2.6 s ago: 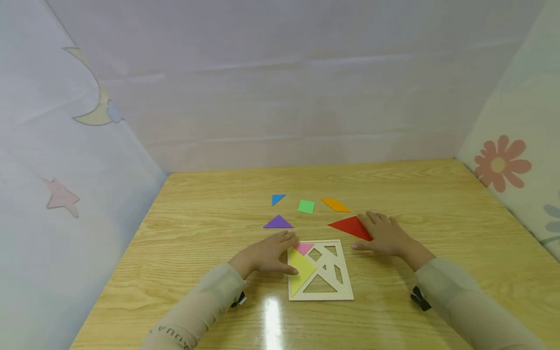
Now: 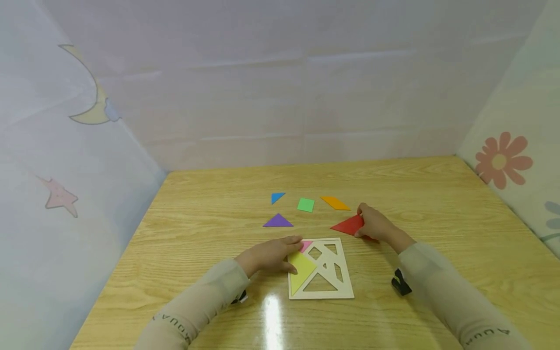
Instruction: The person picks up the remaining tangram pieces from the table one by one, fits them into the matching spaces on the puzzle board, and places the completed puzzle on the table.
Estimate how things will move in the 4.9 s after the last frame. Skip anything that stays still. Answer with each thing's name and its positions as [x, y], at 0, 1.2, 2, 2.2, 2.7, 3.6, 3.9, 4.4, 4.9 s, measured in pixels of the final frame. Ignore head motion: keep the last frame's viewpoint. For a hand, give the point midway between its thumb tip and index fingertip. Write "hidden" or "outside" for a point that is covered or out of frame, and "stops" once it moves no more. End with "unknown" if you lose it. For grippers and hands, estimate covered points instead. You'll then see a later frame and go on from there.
large red triangle tangram piece: [353, 227] [359, 231] [358, 232] [355, 234] [353, 237] [348, 245] [347, 247] [345, 251] [343, 254]
right hand: [363, 225] [374, 223] [372, 225] [370, 226] [366, 229] [362, 236] [360, 239] [357, 241] [355, 245]

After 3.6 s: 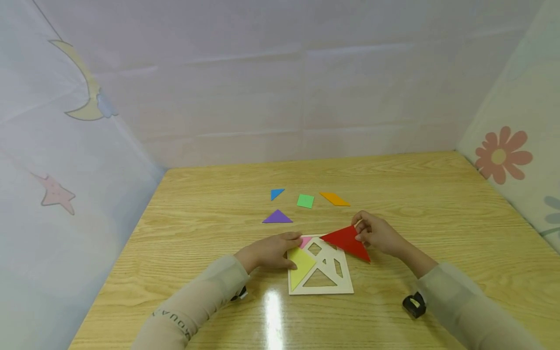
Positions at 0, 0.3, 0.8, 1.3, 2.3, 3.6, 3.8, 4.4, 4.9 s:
large red triangle tangram piece: [347, 241] [347, 244] [344, 247] [342, 251] [337, 257] [333, 267] [333, 268] [331, 272] [329, 273]
right hand: [361, 233] [359, 235] [357, 238] [354, 241] [350, 247] [345, 256] [344, 257] [343, 259] [338, 263]

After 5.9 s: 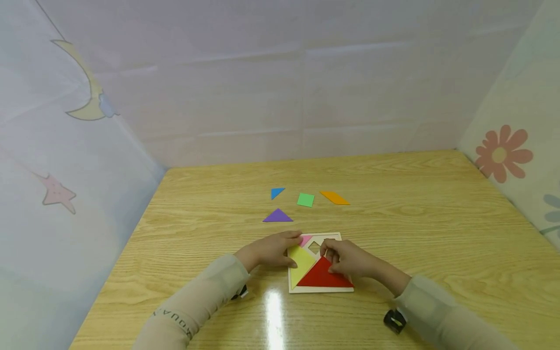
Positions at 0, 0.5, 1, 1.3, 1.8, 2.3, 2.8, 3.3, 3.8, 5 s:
right hand: [331, 266] [329, 267] [328, 268] [328, 268] [326, 270] [325, 271] [325, 271] [326, 272] [329, 261] [337, 234]

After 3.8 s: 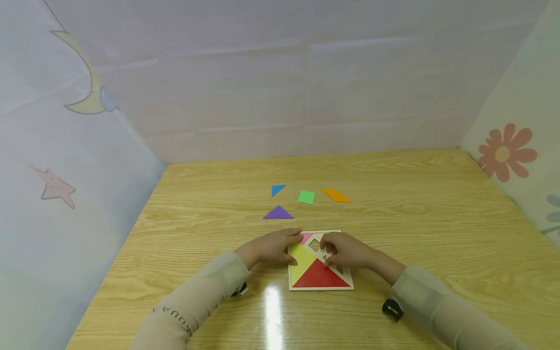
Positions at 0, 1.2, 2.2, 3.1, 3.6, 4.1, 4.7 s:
right hand: [330, 259] [338, 232] [345, 215] [345, 208] [345, 203] [344, 200] [342, 198]

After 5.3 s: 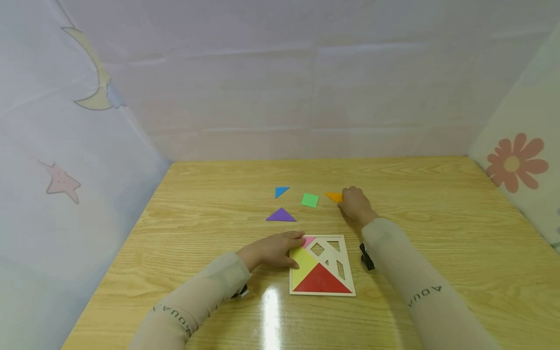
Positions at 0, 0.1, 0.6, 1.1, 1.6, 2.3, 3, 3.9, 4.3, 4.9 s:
orange parallelogram tangram piece: [339, 198] [339, 198] [338, 202] [339, 204] [342, 203] [344, 204] [344, 205] [342, 206] [341, 209] [339, 212]

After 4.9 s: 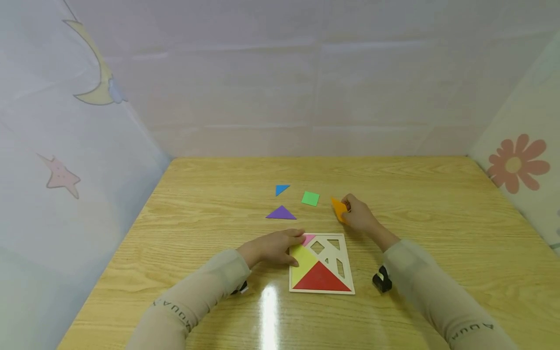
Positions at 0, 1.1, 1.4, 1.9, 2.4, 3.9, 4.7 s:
orange parallelogram tangram piece: [339, 211] [337, 218] [338, 220] [337, 221] [336, 223] [333, 234] [332, 238]
right hand: [349, 209] [344, 216] [345, 217] [344, 219] [342, 221] [334, 224] [333, 228]

